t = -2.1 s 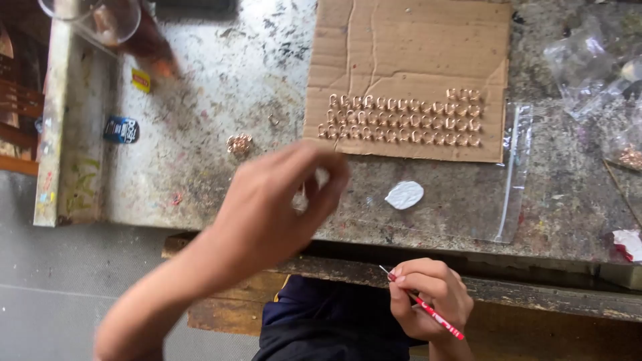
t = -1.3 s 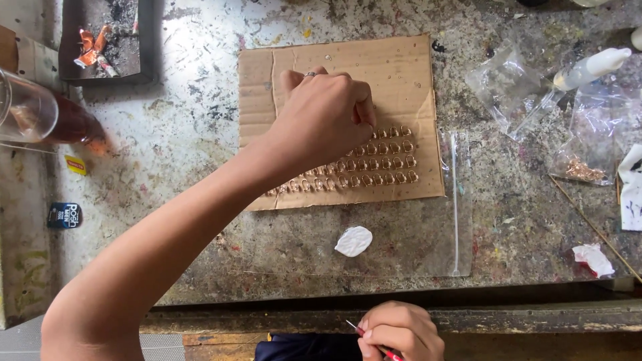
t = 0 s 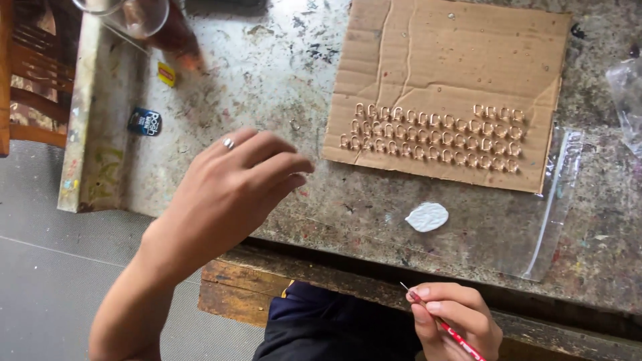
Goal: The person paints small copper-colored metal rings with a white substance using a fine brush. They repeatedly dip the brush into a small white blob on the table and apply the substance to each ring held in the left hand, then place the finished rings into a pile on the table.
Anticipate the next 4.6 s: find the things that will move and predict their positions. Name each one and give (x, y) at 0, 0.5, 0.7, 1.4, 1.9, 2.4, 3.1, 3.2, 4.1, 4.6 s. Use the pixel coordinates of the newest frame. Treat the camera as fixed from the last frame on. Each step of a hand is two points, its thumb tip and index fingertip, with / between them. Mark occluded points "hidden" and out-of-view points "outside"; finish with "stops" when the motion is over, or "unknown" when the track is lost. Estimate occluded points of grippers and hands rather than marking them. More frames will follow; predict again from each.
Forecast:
red fine-tipped brush: (445, 327) (446, 324) (482, 302) (479, 275) (477, 276) (476, 274) (406, 301) (406, 296) (393, 288) (392, 287)
small copper ring: hidden hidden hidden (366, 277) (358, 272) (356, 268) (352, 253) stops
left hand: (303, 183)/(306, 169) (279, 203)/(286, 199) (333, 267)/(337, 259) (360, 275)/(361, 276) (356, 271)/(352, 267) (355, 265)/(348, 262) (344, 250)/(343, 247) (345, 251)/(342, 244) stops
right hand: (417, 303)/(431, 307) (415, 296)/(427, 305) (455, 269)/(461, 272) (461, 246)/(470, 260) (459, 247)/(467, 262) (458, 248)/(467, 262) (375, 285)/(380, 287) (370, 270)/(377, 276) (364, 267)/(374, 268) (362, 268)/(374, 267)

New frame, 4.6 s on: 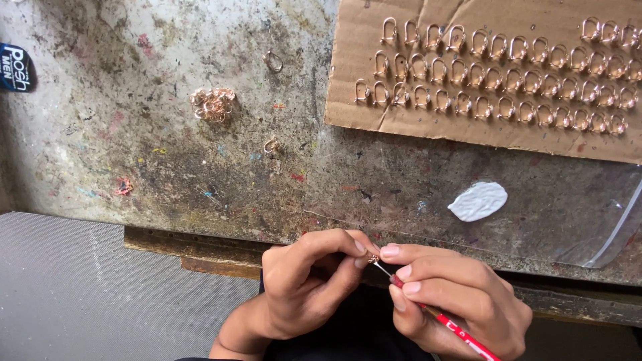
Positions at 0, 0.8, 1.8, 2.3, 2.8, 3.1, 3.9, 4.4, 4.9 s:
red fine-tipped brush: (441, 318) (442, 314) (441, 313) (441, 313) (436, 317) (438, 315) (438, 316) (560, 288) (557, 273)
left hand: (362, 258)/(356, 247) (362, 257)/(357, 249) (361, 258)/(357, 248) (359, 258)/(357, 248) (361, 259)/(357, 248) (362, 257)/(359, 249) (361, 259)/(357, 249) (364, 261)/(361, 260) (368, 265)/(360, 266)
right hand: (392, 285)/(411, 286) (394, 284)/(412, 285) (396, 283)/(413, 286) (395, 283)/(414, 286) (390, 288)/(409, 289) (393, 287)/(412, 287) (394, 289)/(413, 291) (516, 239)/(538, 249) (514, 223)/(526, 237)

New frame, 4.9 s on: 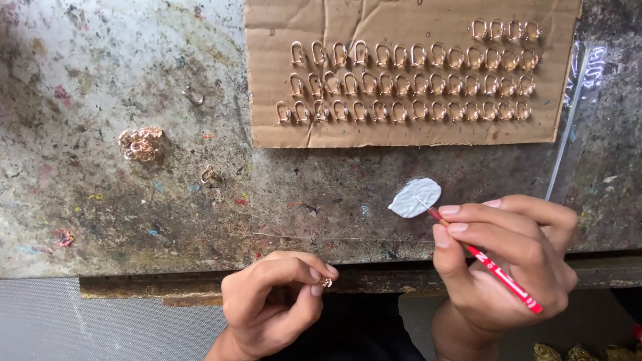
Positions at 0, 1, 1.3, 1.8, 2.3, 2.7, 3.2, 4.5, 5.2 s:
red fine-tipped brush: (483, 259) (416, 325) (397, 317) (391, 316) (390, 315) (388, 314) (387, 313) (386, 314) (500, 279)
left hand: (320, 279)/(311, 282) (318, 275)/(313, 269) stops
right hand: (442, 218)/(455, 229) (369, 319)/(376, 308) (351, 291)/(364, 296) (346, 293)/(359, 293) (347, 296)/(358, 294) (345, 296)/(357, 296) (345, 297)/(356, 294) (348, 295)/(359, 295) (454, 235)/(479, 244)

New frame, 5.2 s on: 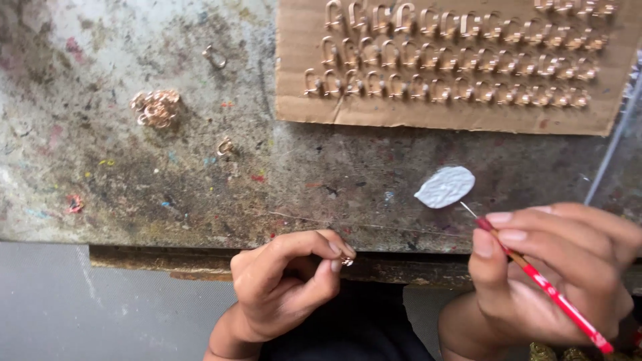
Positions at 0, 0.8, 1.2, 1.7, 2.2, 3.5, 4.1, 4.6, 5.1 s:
red fine-tipped brush: (540, 280) (518, 267) (435, 321) (414, 306) (410, 306) stops
right hand: (491, 228)/(517, 240) (468, 215)/(476, 229) (385, 303)/(396, 300) (367, 283)/(380, 281) (367, 280)/(380, 283) (370, 282)/(385, 283) (367, 280)/(379, 285) (367, 282)/(380, 285) (369, 281)/(384, 282)

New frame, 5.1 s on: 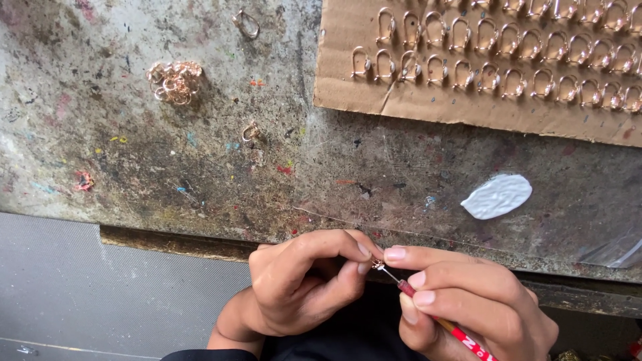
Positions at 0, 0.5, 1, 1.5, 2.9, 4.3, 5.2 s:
red fine-tipped brush: (448, 325) (448, 324) (451, 325) (451, 326) (445, 327) outside outside
small copper ring: (377, 265) (377, 264) (377, 263) (377, 264) (375, 264) outside outside
left hand: (365, 265)/(359, 250) (363, 264)/(356, 249) (363, 264)/(358, 249) (361, 265)/(357, 250) (360, 264)/(355, 250) (418, 346)/(434, 339) outside
right hand: (404, 295)/(422, 299) (404, 294)/(423, 298) (405, 294)/(427, 296) (405, 292)/(426, 295) (403, 299)/(421, 301) outside outside

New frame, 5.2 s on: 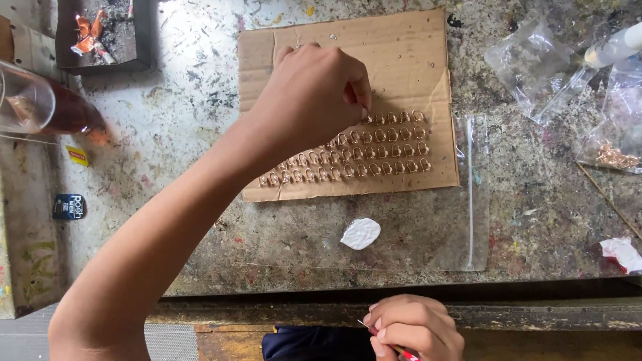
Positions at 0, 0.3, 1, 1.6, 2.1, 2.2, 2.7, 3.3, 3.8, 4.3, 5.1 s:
red fine-tipped brush: (399, 349) (399, 348) (405, 352) (399, 342) (401, 345) (402, 347) (407, 335) (408, 312) (397, 280) (395, 278) (372, 308)
small copper ring: (220, 222) (220, 222) hidden hidden hidden hidden (309, 321) (313, 315) (307, 298) (306, 298) (306, 286)
left hand: (353, 97)/(363, 113) (346, 95)/(365, 112) (289, 141)/(290, 128) (207, 231)/(206, 235) (264, 296)/(264, 296) (281, 308)/(275, 312) (314, 331)/(298, 322) (304, 319)/(300, 316) (294, 294)/(291, 298) (295, 294)/(289, 294) (285, 283)/(284, 282)
right hand: (373, 329)/(380, 335) (373, 329)/(378, 335) (373, 326)/(378, 332) (374, 319)/(380, 324) (370, 320)/(380, 321) (370, 321)/(379, 322) (376, 312)/(391, 317) (381, 291)/(391, 290) (370, 248)/(380, 259) (370, 247)/(378, 259) (341, 297)/(350, 293)

